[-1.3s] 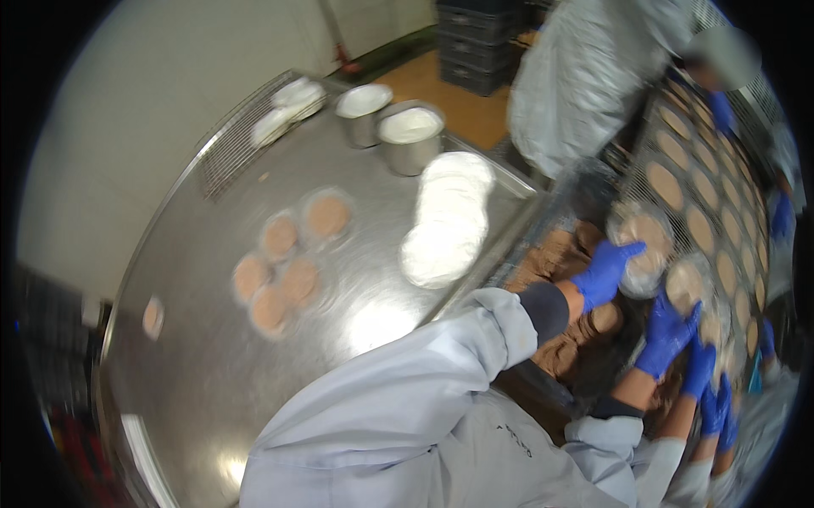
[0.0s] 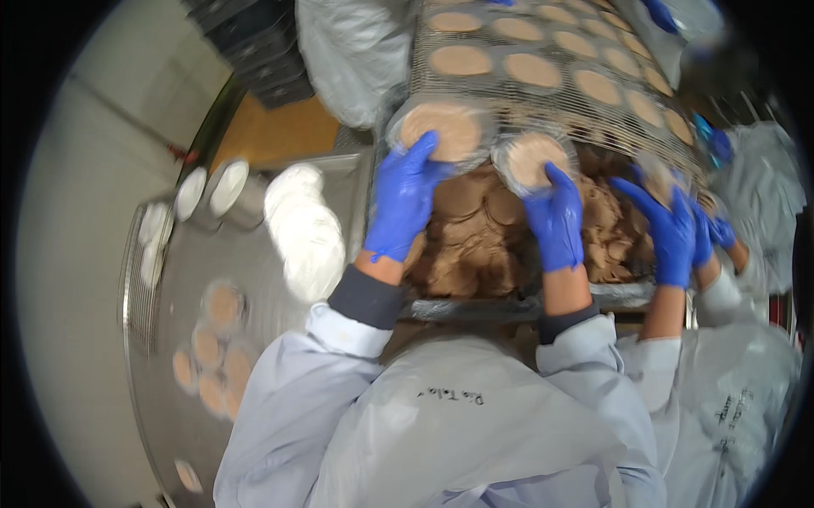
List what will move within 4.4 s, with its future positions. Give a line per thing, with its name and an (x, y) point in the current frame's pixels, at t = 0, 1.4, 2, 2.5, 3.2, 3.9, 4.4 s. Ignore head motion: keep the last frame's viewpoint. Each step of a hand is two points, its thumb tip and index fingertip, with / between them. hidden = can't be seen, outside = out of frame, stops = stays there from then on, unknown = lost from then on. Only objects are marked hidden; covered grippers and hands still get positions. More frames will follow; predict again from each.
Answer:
stack of patties on plastic sheets: (440, 131) (473, 148) (182, 331) stops
stack of patties on plastic sheets: hidden hidden (484, 103) (478, 166) (455, 121) (384, 181) (474, 120)
round patty on plastic sheet: hidden hidden (560, 118) (571, 139) hidden hidden hidden
round patty on plastic sheet: hidden hidden hidden (535, 76) (538, 154) hidden hidden
left hand: (444, 142)/(446, 132) (405, 142)/(442, 134) (186, 290)/(175, 282) (459, 156)/(469, 148) (441, 113)/(451, 113) (354, 167)/(382, 159) (461, 126)/(473, 116)
right hand: (549, 161)/(534, 150) (498, 148)/(501, 125) (551, 115)/(513, 118) (570, 143)/(555, 136) (578, 157)/(546, 137) (439, 140)/(473, 91) (569, 140)/(545, 128)

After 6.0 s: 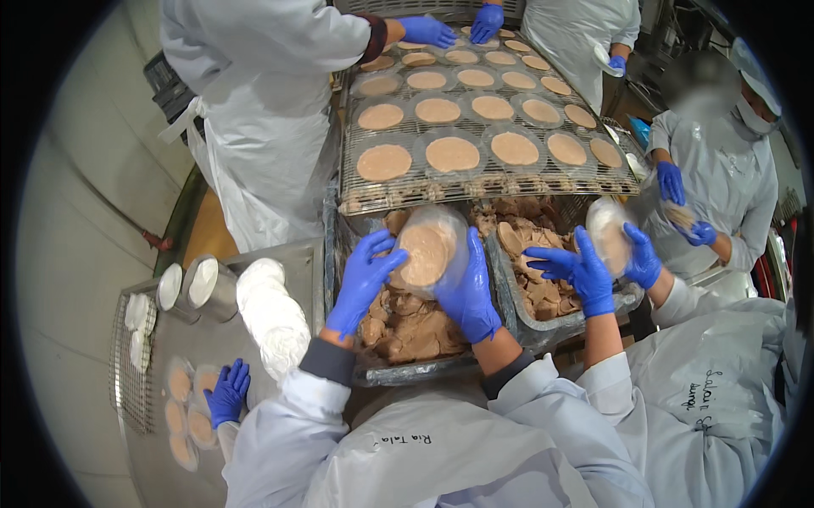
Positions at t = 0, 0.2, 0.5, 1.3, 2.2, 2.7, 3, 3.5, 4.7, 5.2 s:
stack of patties on plastic sheets: (426, 251) (395, 238) (390, 239) (376, 252) (256, 345) hidden hidden hidden hidden hidden
stack of patties on plastic sheets: hidden hidden hidden hidden (444, 237) (419, 234) (448, 198) (369, 278) (342, 275) (222, 418)
round patty on plastic sheet: hidden hidden hidden hidden hidden (398, 184) (385, 211) hidden hidden hidden
left hand: (392, 250)/(384, 231) (369, 245)/(389, 237) (359, 226)/(386, 218) (369, 245)/(384, 239) (256, 346)/(261, 332) (138, 435)/(126, 441) (360, 224)/(374, 219) (298, 354)/(296, 343) (345, 259)/(360, 241) (241, 382)/(233, 376)
right hand: (464, 238)/(433, 228) (380, 282)/(394, 238) (427, 225)/(440, 186) (427, 237)/(420, 213) (465, 227)/(462, 220) (467, 217)/(451, 210) (474, 194)/(459, 186) (404, 277)/(400, 258) (373, 247)/(374, 236) (455, 190)/(426, 196)

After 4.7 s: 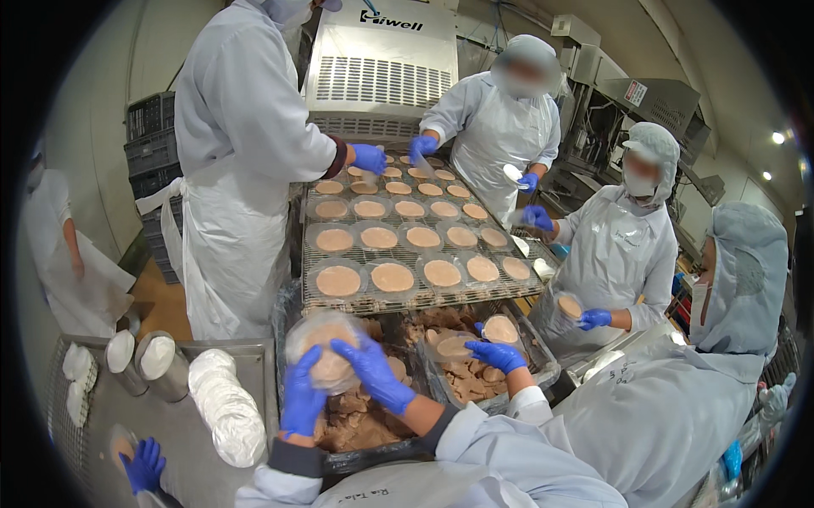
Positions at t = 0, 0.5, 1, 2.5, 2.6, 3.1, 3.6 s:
stack of patties on plastic sheets: (327, 353) (174, 487) (173, 485) (173, 485) (173, 485) (173, 485) hidden
stack of patties on plastic sheets: hidden (342, 303) (375, 339) (351, 356) (355, 336) (349, 337) outside
stack of patties on plastic sheets: hidden hidden hidden hidden hidden (411, 309) (359, 320)
round patty on plastic sheet: (392, 277) (392, 277) (439, 315) hidden hidden hidden hidden
left hand: (312, 350)/(321, 338) (189, 460)/(180, 452) (352, 332)/(366, 327) (338, 344)/(346, 335) (332, 315)/(352, 311) (345, 338)/(341, 329) (138, 496)/(137, 501)
right hand: (336, 342)/(334, 334) (401, 300)/(374, 305) (430, 314)/(428, 308) (416, 318)/(411, 313) (433, 320)/(425, 319) (417, 315)/(407, 307) (366, 320)/(353, 309)

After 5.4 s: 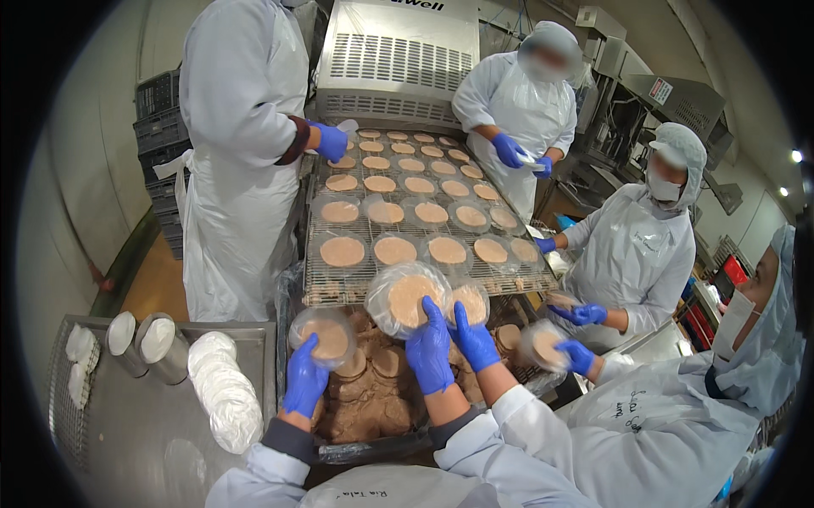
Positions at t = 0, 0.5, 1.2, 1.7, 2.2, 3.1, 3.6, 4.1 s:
stack of patties on plastic sheets: (411, 300) (171, 455) outside outside hidden hidden hidden hidden
stack of patties on plastic sheets: hidden hidden (365, 344) (322, 350) (406, 304) (336, 320) (130, 434) outside
stack of patties on plastic sheets: hidden hidden hidden hidden hidden hidden (379, 349) (373, 332)
round patty on plastic sheet: hidden hidden hidden (341, 276) (335, 313) hidden hidden hidden
left hand: (317, 333)/(320, 320) (179, 467)/(157, 452) (334, 342)/(331, 334) (190, 407)/(194, 402) (333, 327)/(336, 316) (321, 301)/(340, 296) (143, 447)/(140, 443) (215, 363)/(212, 352)
right hand: (424, 300)/(418, 291) (364, 324)/(353, 316) (404, 335)/(384, 329) (337, 347)/(329, 341) (418, 307)/(414, 299) (425, 297)/(410, 295) (425, 331)/(415, 326) (399, 321)/(380, 315)

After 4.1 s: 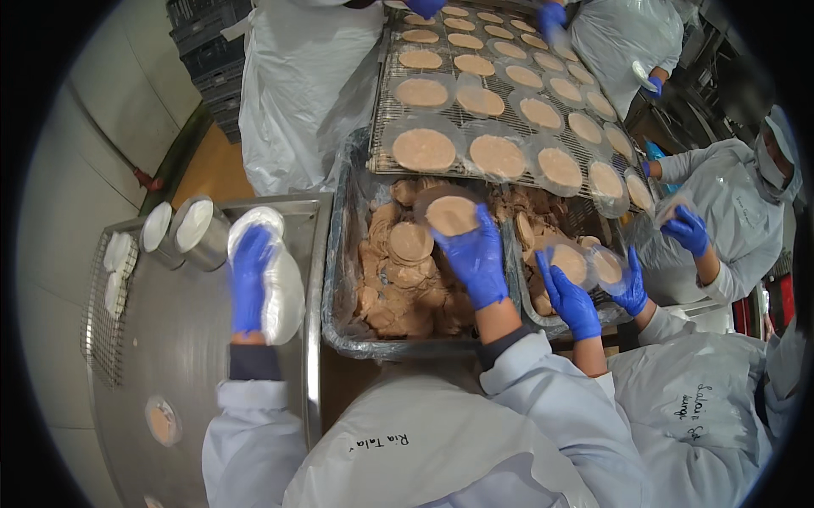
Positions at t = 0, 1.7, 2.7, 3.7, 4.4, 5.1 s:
stack of patties on plastic sheets: (452, 215) (489, 203) (169, 407) stops
stack of patties on plastic sheets: hidden hidden (419, 173) (420, 171) (349, 232) (239, 273)
left hand: (257, 243)/(256, 230) (364, 188)/(408, 179) (281, 237)/(280, 220) (406, 173)/(417, 168) (351, 231)/(344, 209) (235, 277)/(247, 262)
right hand: (484, 206)/(461, 196) (516, 203)/(503, 191) (499, 182)/(483, 182) (525, 201)/(491, 188) (436, 196)/(422, 177) (499, 201)/(485, 197)

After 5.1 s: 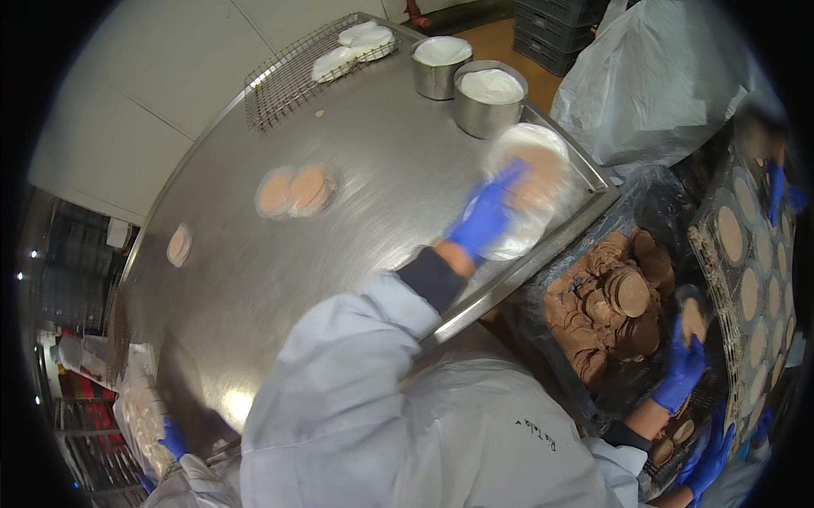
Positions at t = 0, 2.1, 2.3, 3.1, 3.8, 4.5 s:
stack of patties on plastic sheets: (534, 175) hidden hidden (389, 190) stops
stack of patties on plastic sheets: (691, 320) (727, 354) (696, 285) hidden hidden (302, 210)
stack of patties on plastic sheets: hidden hidden hidden (695, 254) (631, 263) (667, 274)
round patty on plastic sheet: hidden (692, 275) (665, 286) hidden hidden hidden
round patty on plastic sheet: hidden hidden hidden hidden (744, 315) (708, 349)
left hand: (516, 170)/(531, 169) (675, 290)/(686, 276) (675, 299)/(684, 278) (624, 229)/(629, 221) (628, 235)/(637, 245) (663, 265)/(665, 260)
right hand: (694, 336)/(687, 319) (723, 356)/(722, 336) (721, 324)/(723, 310) (719, 322)/(701, 298) (727, 322)/(722, 297) (734, 373)/(730, 340)

